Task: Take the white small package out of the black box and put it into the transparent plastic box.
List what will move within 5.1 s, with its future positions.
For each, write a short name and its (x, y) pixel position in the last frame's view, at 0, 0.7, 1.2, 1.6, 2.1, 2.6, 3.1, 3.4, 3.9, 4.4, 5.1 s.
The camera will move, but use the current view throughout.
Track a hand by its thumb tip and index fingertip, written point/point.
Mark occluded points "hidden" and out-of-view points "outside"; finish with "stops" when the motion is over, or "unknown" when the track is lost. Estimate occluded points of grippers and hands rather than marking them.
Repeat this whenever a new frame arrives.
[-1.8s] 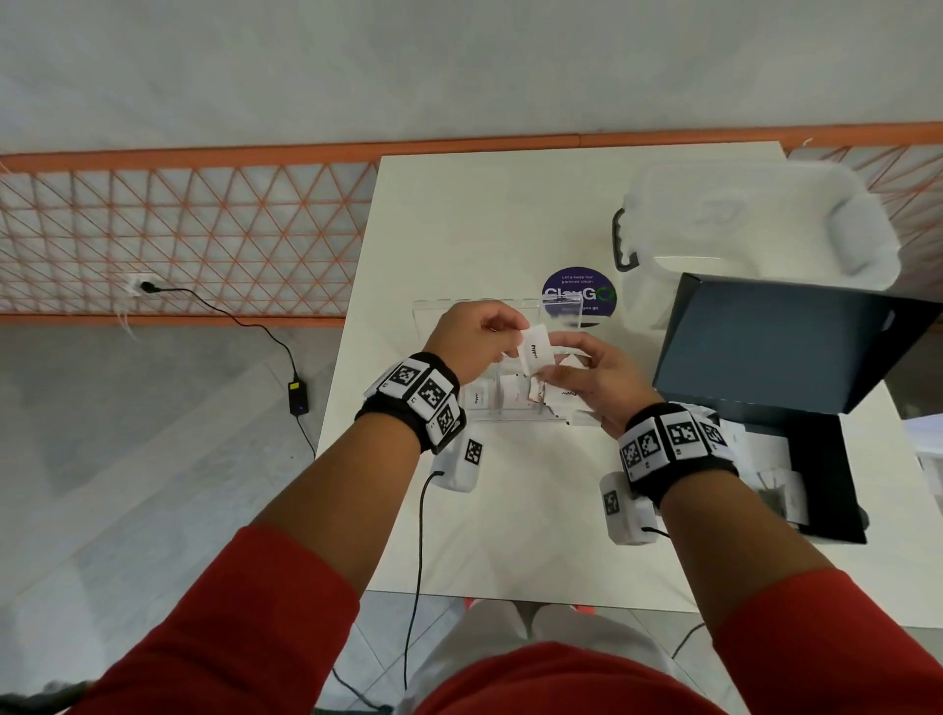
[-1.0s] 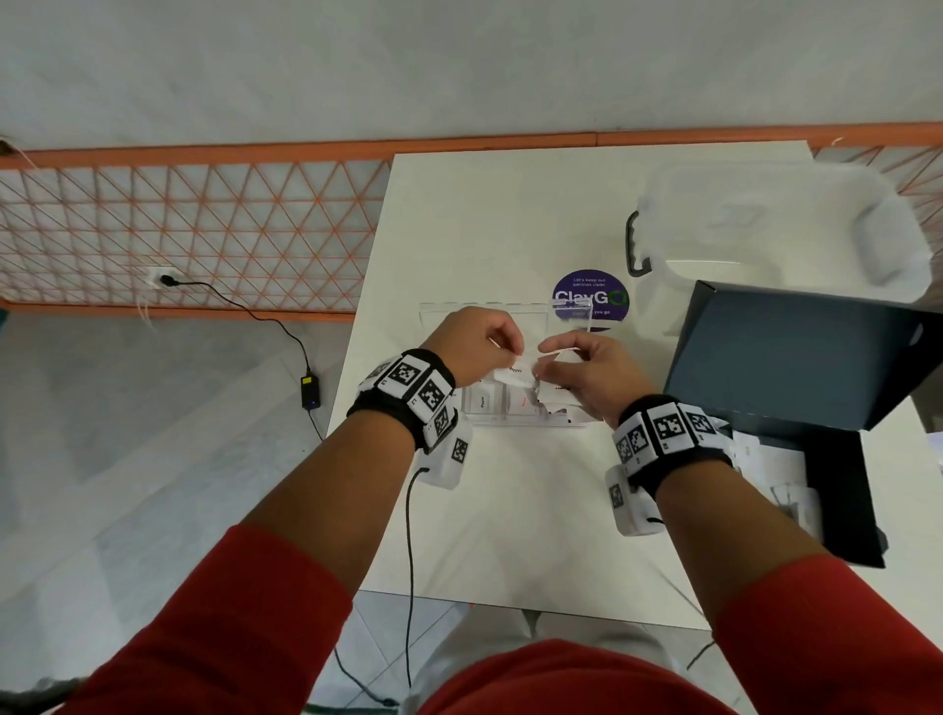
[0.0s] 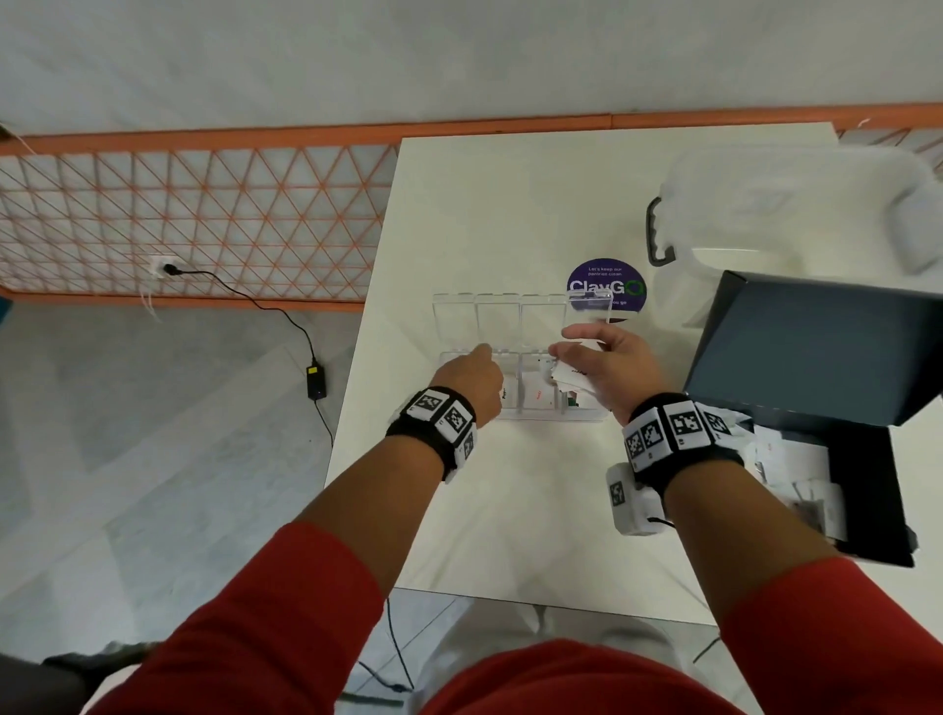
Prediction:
bunch of small white packets: (573, 370) (556, 366) (558, 369) (559, 368) (571, 367) (578, 371) (570, 366) (580, 369) (593, 367) (583, 359) (567, 374)
white packet with black print: hidden hidden (487, 350) (455, 363) (493, 359) (499, 390) (499, 390) hidden hidden hidden hidden
white packet with black print: hidden hidden hidden hidden hidden hidden (521, 344) (499, 364) (505, 387) (509, 389) (499, 391)
left hand: (489, 384)/(489, 373) (542, 371)/(538, 334) (480, 354)/(469, 322) (443, 354)/(450, 344) (487, 354)/(491, 340) (524, 346)/(520, 346) (512, 345)/(501, 329) (493, 339)/(502, 337) (492, 374)/(502, 368) (489, 371)/(485, 380) (505, 325)/(503, 315)
right hand: (552, 351)/(562, 337) (550, 371)/(551, 331) (568, 374)/(560, 339) (566, 374)/(556, 339) (575, 373)/(569, 340) (584, 377)/(578, 342) (571, 374)/(563, 339) (582, 376)/(573, 340) (597, 373)/(589, 336) (585, 366)/(579, 330) (564, 371)/(560, 341)

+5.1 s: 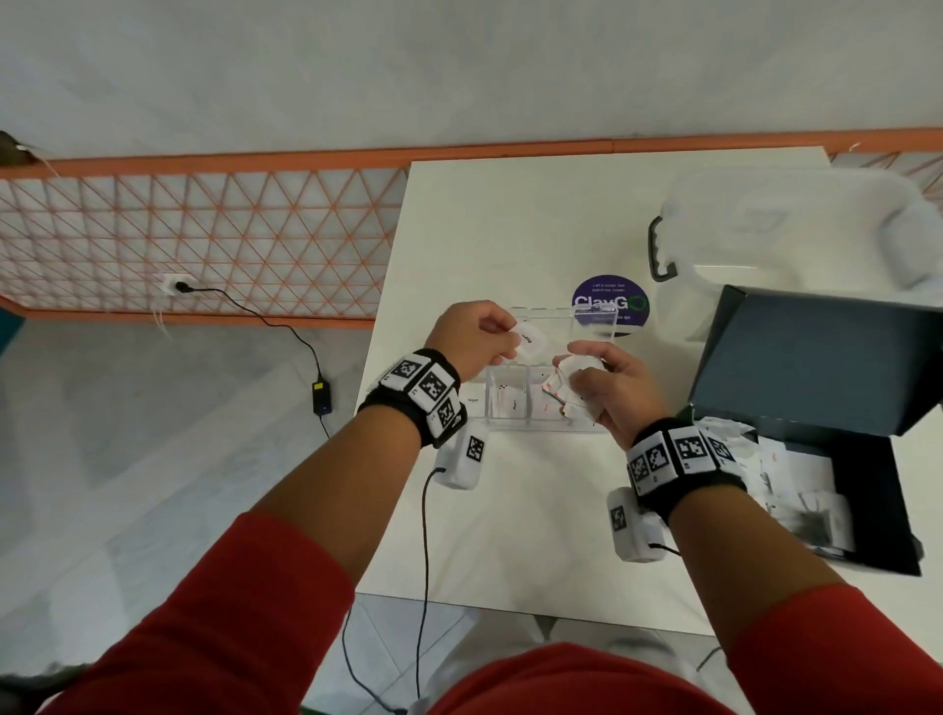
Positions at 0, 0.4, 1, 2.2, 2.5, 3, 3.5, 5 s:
bunch of small white packets: (575, 385) (585, 380) (591, 374) (577, 373) (567, 382) (571, 385) (563, 379) (583, 386)
white packet with black print: (528, 341) (511, 392) hidden (509, 402) (509, 402) (509, 402) (509, 402) hidden
left hand: (515, 337)/(513, 328) (501, 378)/(505, 376) (501, 403)/(499, 406) (568, 372)/(559, 345) (548, 351)/(546, 341) (519, 339)/(526, 326) (520, 352)/(523, 344) (510, 388)/(509, 399)
right hand: (572, 383)/(567, 354) (585, 376)/(580, 346) (589, 371)/(584, 341) (559, 359)/(560, 333) (548, 368)/(546, 331) (547, 377)/(549, 351) (540, 357)/(541, 354) (584, 380)/(568, 357)

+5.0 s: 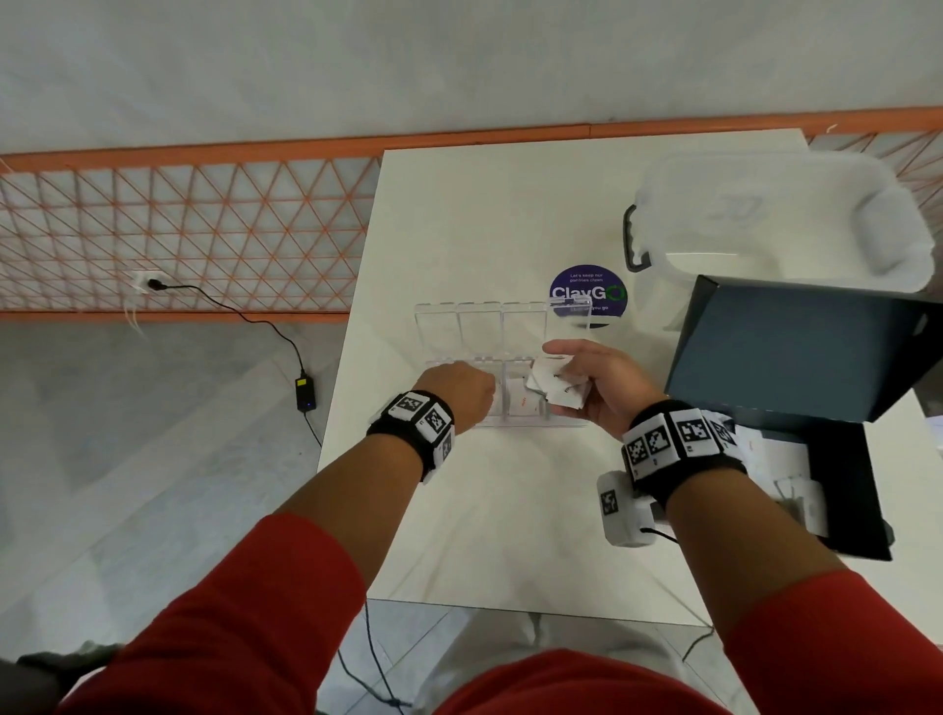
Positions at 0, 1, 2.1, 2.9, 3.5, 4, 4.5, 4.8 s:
bunch of small white packets: (557, 380) (560, 392) (542, 402) (569, 385) (601, 389) (568, 395) (561, 406) (574, 407)
small white packet: hidden (514, 368) (524, 371) (526, 388) (530, 400) hidden hidden hidden
left hand: (485, 384)/(485, 395) (500, 357)/(505, 346) (525, 378)/(531, 363) (531, 373)/(543, 358) (521, 386)/(530, 383) (562, 376)/(556, 354) (530, 390)/(523, 383) (517, 388)/(522, 385)
right hand: (558, 375)/(542, 351) (530, 374)/(536, 364) (532, 377)/(538, 373) (544, 367)/(549, 350) (584, 361)/(591, 353) (564, 390)/(556, 351) (554, 417)/(546, 360) (565, 409)/(561, 371)

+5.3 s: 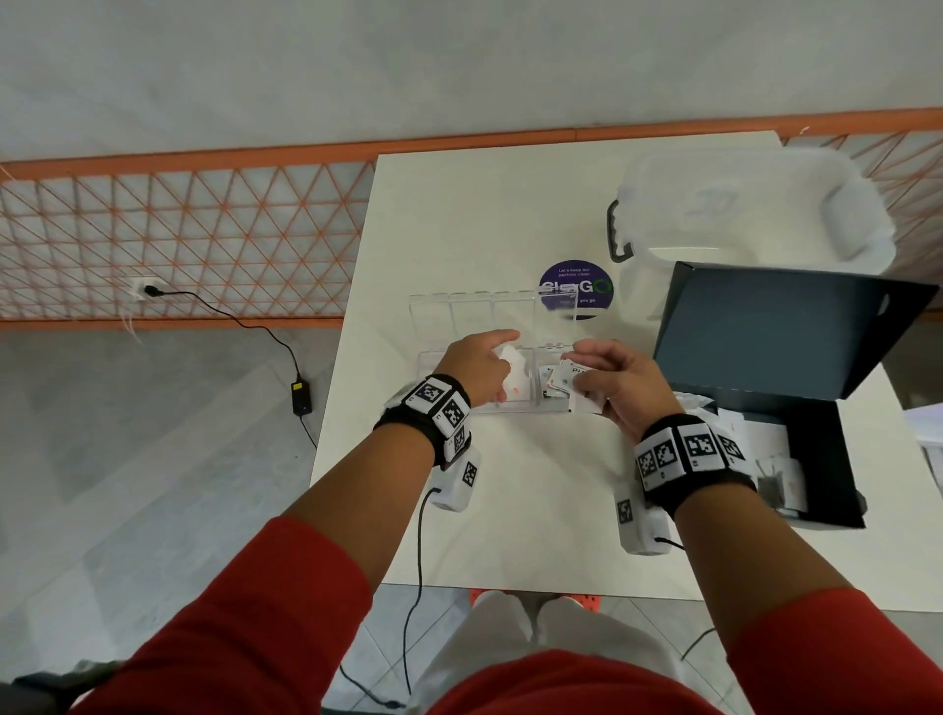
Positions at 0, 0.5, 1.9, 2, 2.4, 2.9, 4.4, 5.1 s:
bunch of small white packets: (579, 383) (586, 378) (569, 361) (569, 365) (573, 360) (544, 367) (635, 366) (570, 371)
white packet with black print: hidden hidden (486, 357) (480, 358) (478, 382) hidden hidden hidden
white and green stevia packet: hidden hidden hidden hidden hidden (544, 345) (563, 380) hidden
left hand: (496, 365)/(518, 336) (507, 364)/(517, 349) (475, 348)/(481, 338) (470, 343)/(471, 342) (467, 359)/(474, 368) (533, 338)/(525, 334) (558, 355)/(566, 356) (532, 352)/(542, 341)
right hand: (573, 388)/(571, 353) (584, 380)/(582, 346) (567, 365)/(553, 340) (569, 368)/(556, 340) (572, 364)/(559, 337) (536, 364)/(540, 343) (637, 362)/(631, 344) (551, 364)/(557, 345)

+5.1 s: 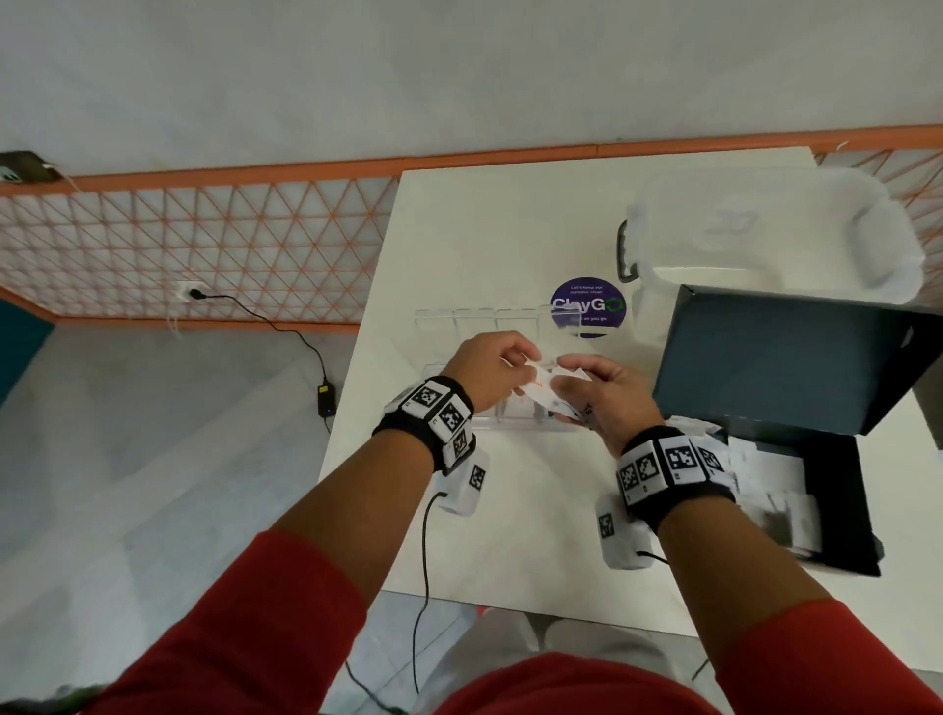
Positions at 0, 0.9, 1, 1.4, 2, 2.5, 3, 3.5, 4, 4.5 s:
bunch of small white packets: (569, 392) (571, 378) (573, 378) (572, 385) (551, 398) (552, 405) (577, 409) (563, 405) (558, 394) (599, 380)
white packet with red print: (539, 383) (515, 388) (517, 390) (527, 399) hidden hidden hidden hidden hidden hidden
white and green stevia packet: hidden hidden hidden hidden hidden hidden hidden (553, 390) (521, 368) (556, 368)
left hand: (531, 371)/(540, 360) (492, 381)/(513, 372) (499, 380)/(520, 369) (510, 395)/(522, 380) (522, 395)/(516, 387) (499, 374)/(507, 367) (510, 375)/(523, 376) (540, 373)/(546, 366) (524, 362)/(523, 349) (538, 367)/(563, 348)
right hand: (551, 384)/(556, 365) (558, 365)/(567, 350) (560, 365)/(569, 350) (581, 370)/(568, 354) (534, 377)/(541, 360) (537, 382)/(544, 369) (577, 396)/(574, 375) (560, 416)/(558, 373) (555, 407)/(560, 371) (596, 387)/(601, 373)

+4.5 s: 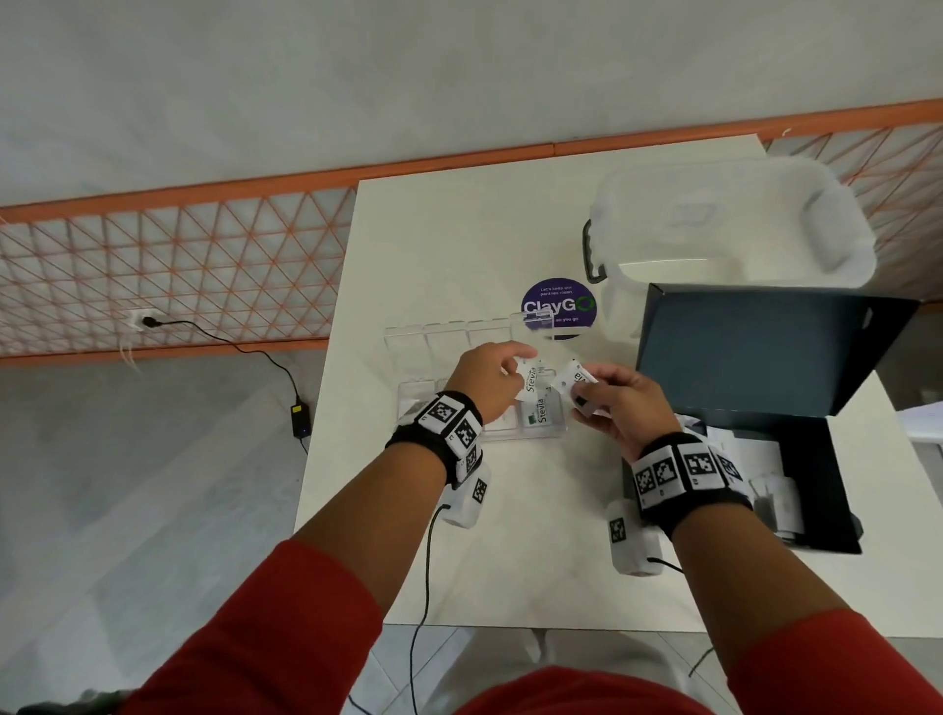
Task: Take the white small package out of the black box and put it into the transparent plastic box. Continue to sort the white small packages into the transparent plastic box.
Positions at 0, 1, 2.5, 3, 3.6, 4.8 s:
white and green stevia packet: (532, 377) (543, 406) (534, 411) hidden hidden hidden
white and green stevia packet: hidden hidden (559, 389) (533, 394) (542, 405) (540, 411)
left hand: (513, 377)/(537, 356) (520, 402)/(520, 379) (547, 370)/(548, 363) (523, 380)/(529, 373) (538, 393)/(545, 388) (656, 533)/(643, 455)
right hand: (574, 392)/(577, 378) (599, 383)/(582, 377) (567, 394)/(561, 384) (607, 399)/(599, 390) (640, 408)/(629, 399) (648, 465)/(664, 457)

